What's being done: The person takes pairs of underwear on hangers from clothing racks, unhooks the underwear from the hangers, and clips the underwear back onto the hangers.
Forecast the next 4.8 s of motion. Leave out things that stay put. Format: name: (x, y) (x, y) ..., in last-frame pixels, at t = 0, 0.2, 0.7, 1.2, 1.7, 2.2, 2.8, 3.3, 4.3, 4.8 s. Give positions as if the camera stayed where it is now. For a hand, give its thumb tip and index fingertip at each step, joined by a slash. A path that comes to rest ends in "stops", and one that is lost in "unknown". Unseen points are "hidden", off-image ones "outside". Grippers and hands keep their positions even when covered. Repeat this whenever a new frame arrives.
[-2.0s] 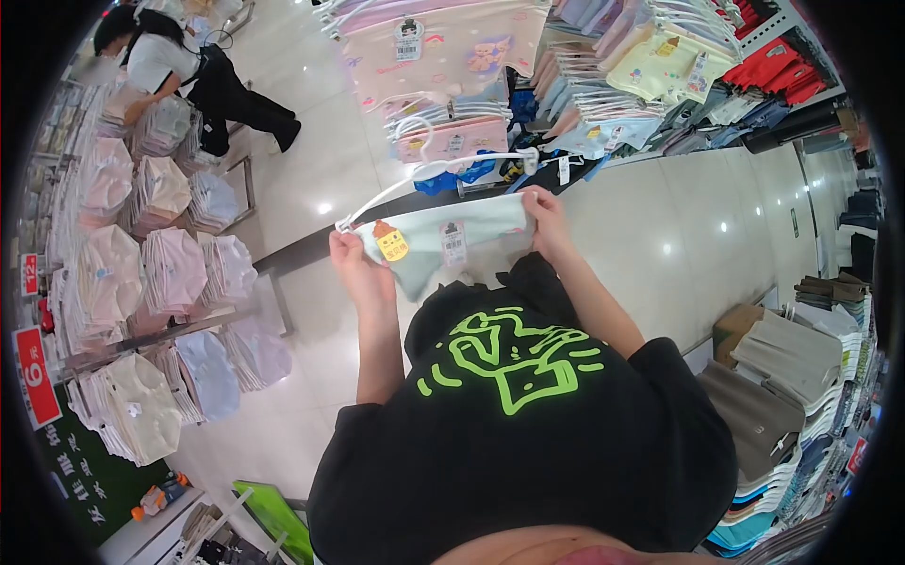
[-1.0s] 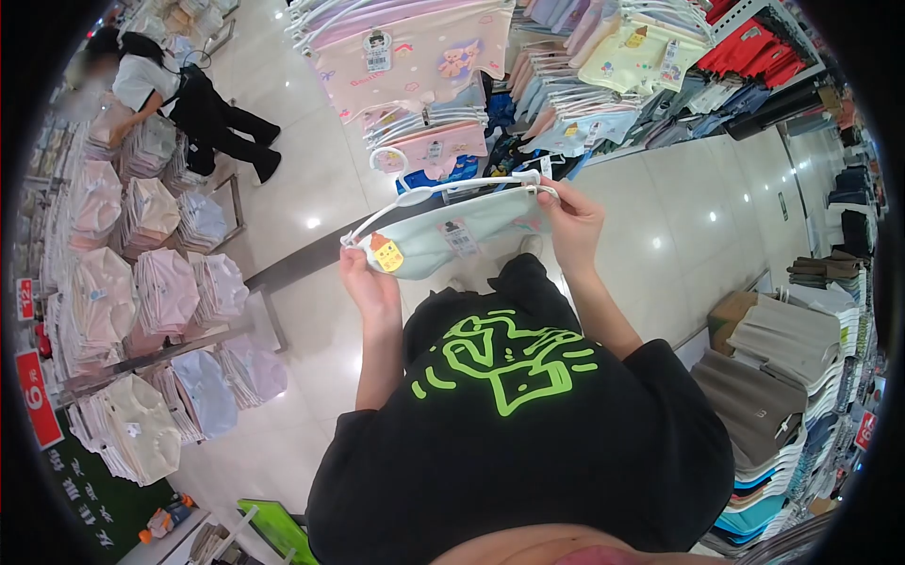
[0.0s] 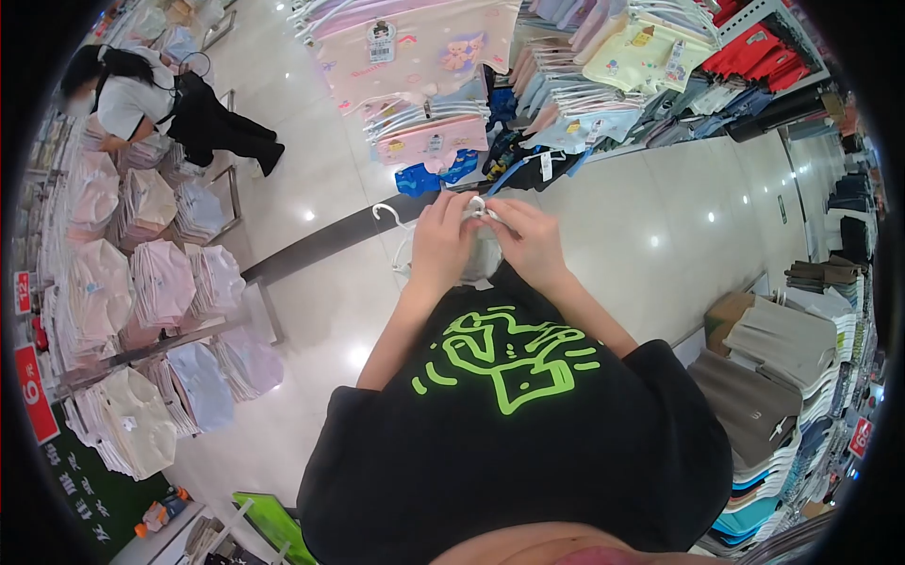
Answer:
pale green underwear: (478, 254) (483, 259) (486, 244) (487, 246) (493, 250) (454, 266) (451, 201) (443, 201) (475, 260) (488, 259)
white plastic clip hanger: (410, 230) (410, 245) (475, 207) (480, 206) (395, 223) (401, 213) (455, 136) (453, 134) (565, 226) (574, 224)
left hand: (475, 222)/(467, 193) (481, 221)/(472, 205) (474, 209)/(464, 210) (486, 212)/(476, 209) (490, 212)/(482, 202) (501, 212)/(493, 202) (350, 186)/(338, 167) (336, 175)/(357, 175) (456, 206)/(451, 213) (477, 210)/(467, 211)
right hand: (490, 220)/(489, 204) (496, 219)/(494, 203) (513, 211)/(509, 205) (509, 212)/(505, 202) (518, 203)/(513, 201) (514, 208)/(517, 186) (544, 177)/(547, 160) (540, 168)/(544, 149) (469, 226)/(488, 211) (480, 216)/(495, 202)

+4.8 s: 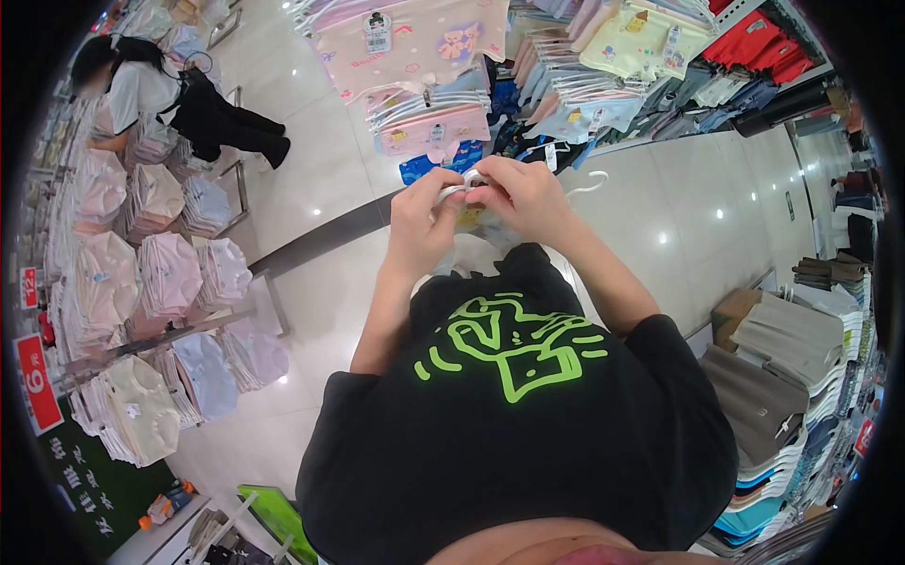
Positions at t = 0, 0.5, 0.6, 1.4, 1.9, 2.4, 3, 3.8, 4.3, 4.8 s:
pale green underwear: (478, 233) (496, 215) (494, 206) (497, 183) (501, 178) (521, 170) (515, 162) (546, 170) (540, 106) hidden
white plastic clip hanger: (564, 198) (522, 139) (508, 127) (509, 109) (510, 114) (535, 103) (515, 98) (572, 137) (547, 96) hidden
left hand: (466, 184)/(457, 187) (395, 166)/(416, 167) (380, 164)/(402, 164) (399, 157)/(411, 154) (401, 159)/(411, 157) (420, 144)/(428, 144) (408, 142)/(416, 142) (396, 110)/(396, 103) (408, 98)/(402, 90) (400, 110)/(394, 98)
right hand: (470, 191)/(485, 178) (588, 141)/(592, 119) (625, 132)/(626, 114) (597, 112)/(590, 110) (626, 108)/(609, 114) (672, 107)/(648, 121) (639, 94)/(623, 104) (581, 148)/(580, 148) (556, 102)/(558, 101) (496, 72)/(495, 70)

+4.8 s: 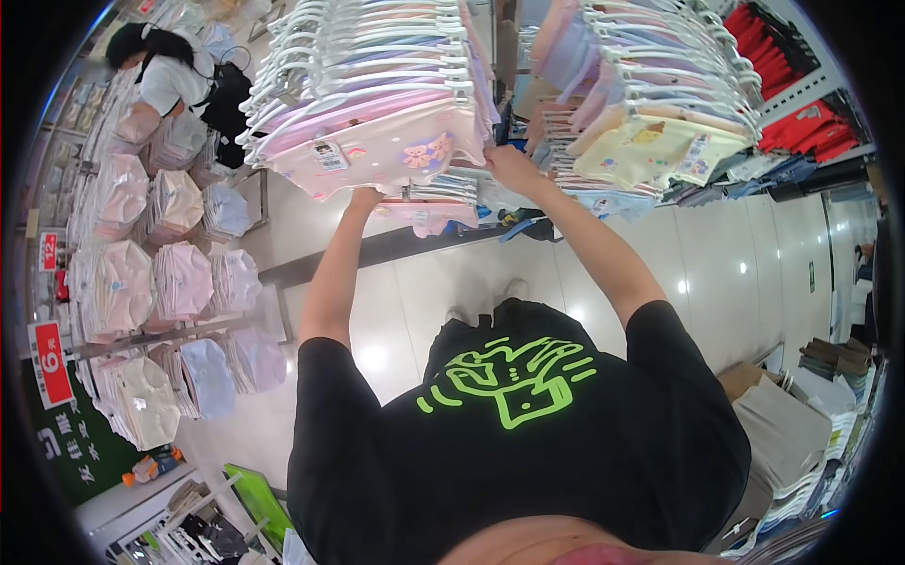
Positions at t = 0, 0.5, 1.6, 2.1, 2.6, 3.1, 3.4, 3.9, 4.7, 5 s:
light blue printed underwear: hidden hidden hidden hidden (563, 295) (427, 325) (423, 323) (410, 321) (586, 345) (490, 336)
white plastic clip hanger: hidden hidden hidden hidden (554, 265) (448, 224) (438, 201) (438, 205) (568, 195) (515, 208)
left hand: (392, 183)/(389, 168) (407, 182)/(407, 173) (410, 180)/(408, 171) (409, 181)/(405, 171) (371, 194)/(374, 188) (454, 281)/(484, 274) (422, 323)/(450, 304) (414, 346)/(434, 317) (510, 389)/(514, 353) (374, 325)/(414, 290)
right hand: (486, 163)/(487, 158) (430, 161)/(428, 147) (438, 188)/(443, 182) (462, 190)/(473, 185) (560, 274)/(569, 268) (462, 232)/(478, 242) (439, 206)/(446, 215) (441, 208)/(449, 217) (574, 150)/(562, 210) (498, 186)/(531, 206)

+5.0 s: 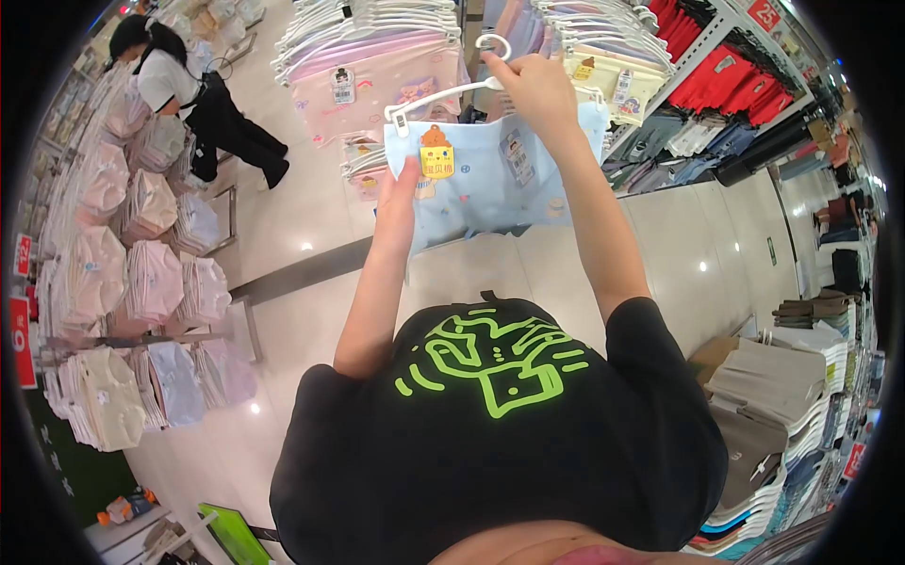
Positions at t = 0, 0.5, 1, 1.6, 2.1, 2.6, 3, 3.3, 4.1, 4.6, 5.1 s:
light blue printed underwear: (488, 181) (494, 191) (499, 196) (493, 235) (512, 241) (505, 244) (493, 253) (473, 206) (478, 229) (411, 259) (396, 299)
white plastic clip hanger: (496, 83) (517, 118) (521, 134) (488, 175) (486, 215) (412, 208) (485, 144) (516, 154) (498, 212) (411, 166) (397, 159)
left hand: (394, 152)/(424, 139) (397, 146)/(420, 156) (426, 156)/(442, 158) (461, 185)/(461, 186) (548, 232)/(541, 222) (507, 209)/(505, 209) (508, 212)/(501, 210) (452, 171)/(455, 164) (463, 174)/(476, 193) (405, 220)/(408, 231) (358, 259)/(367, 273)
right hand: (486, 60)/(506, 89) (518, 93)/(532, 117) (524, 114)/(532, 139) (497, 172)/(498, 168) (407, 266)/(389, 243) (518, 196)/(507, 175) (551, 186)/(550, 175) (561, 214)/(558, 209) (505, 226)/(500, 215) (420, 167)/(416, 161) (404, 160)/(398, 154)

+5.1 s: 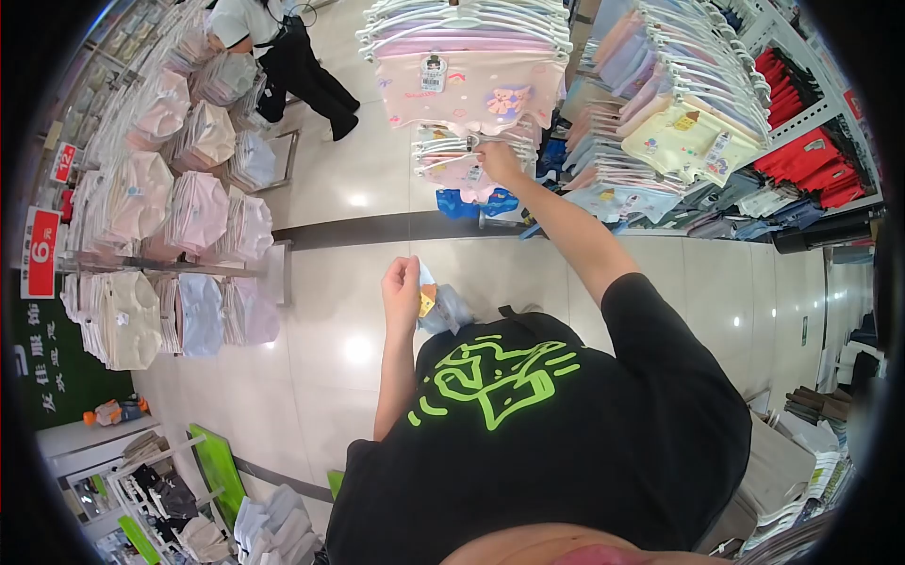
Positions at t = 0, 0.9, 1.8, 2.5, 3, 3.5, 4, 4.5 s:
light blue printed underwear: (443, 307) (453, 260) (456, 267) (510, 250) (570, 284) (554, 268) (557, 258) (548, 254)
left hand: (414, 258)/(420, 273) (370, 209)/(385, 211) (380, 203)/(395, 210) (383, 223)/(394, 225) (559, 264)/(563, 254) (581, 254)/(572, 250) (570, 250)/(572, 231) (504, 201)/(528, 206)
right hand: (480, 157)/(475, 149) (509, 255)/(490, 232) (513, 266)/(509, 265) (592, 228)/(596, 223) (568, 249)/(565, 242) (566, 234)/(568, 230) (566, 240)/(558, 219) (597, 232)/(576, 234)

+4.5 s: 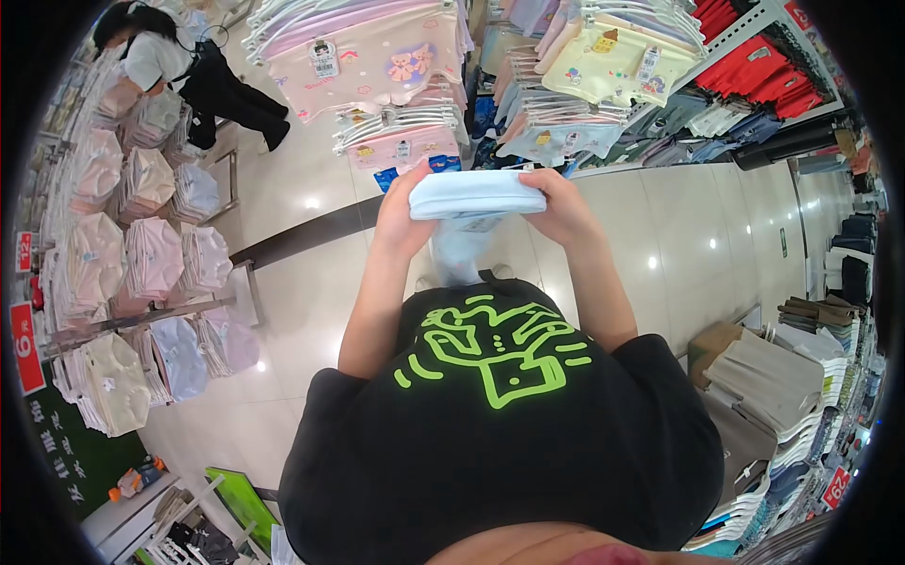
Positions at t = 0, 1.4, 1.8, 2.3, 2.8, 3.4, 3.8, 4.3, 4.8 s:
light blue printed underwear: (475, 209) (422, 232) (431, 227) (482, 202) (475, 223) (491, 210) (476, 206) (480, 202) (494, 213)
left hand: (417, 165)/(443, 164) (401, 183)/(409, 185) (392, 183)/(405, 183) (456, 188)/(460, 183) (453, 186)/(463, 189) (450, 183)/(464, 177) (403, 172)/(427, 166) (421, 175)/(432, 170) (473, 179)/(479, 171)
right hand: (523, 174)/(501, 181) (464, 216)/(448, 183) (469, 177)/(469, 183) (463, 186)/(471, 195) (480, 188)/(484, 187) (514, 165)/(512, 173) (545, 159)/(530, 157) (540, 147)/(533, 157) (518, 172)/(520, 160)

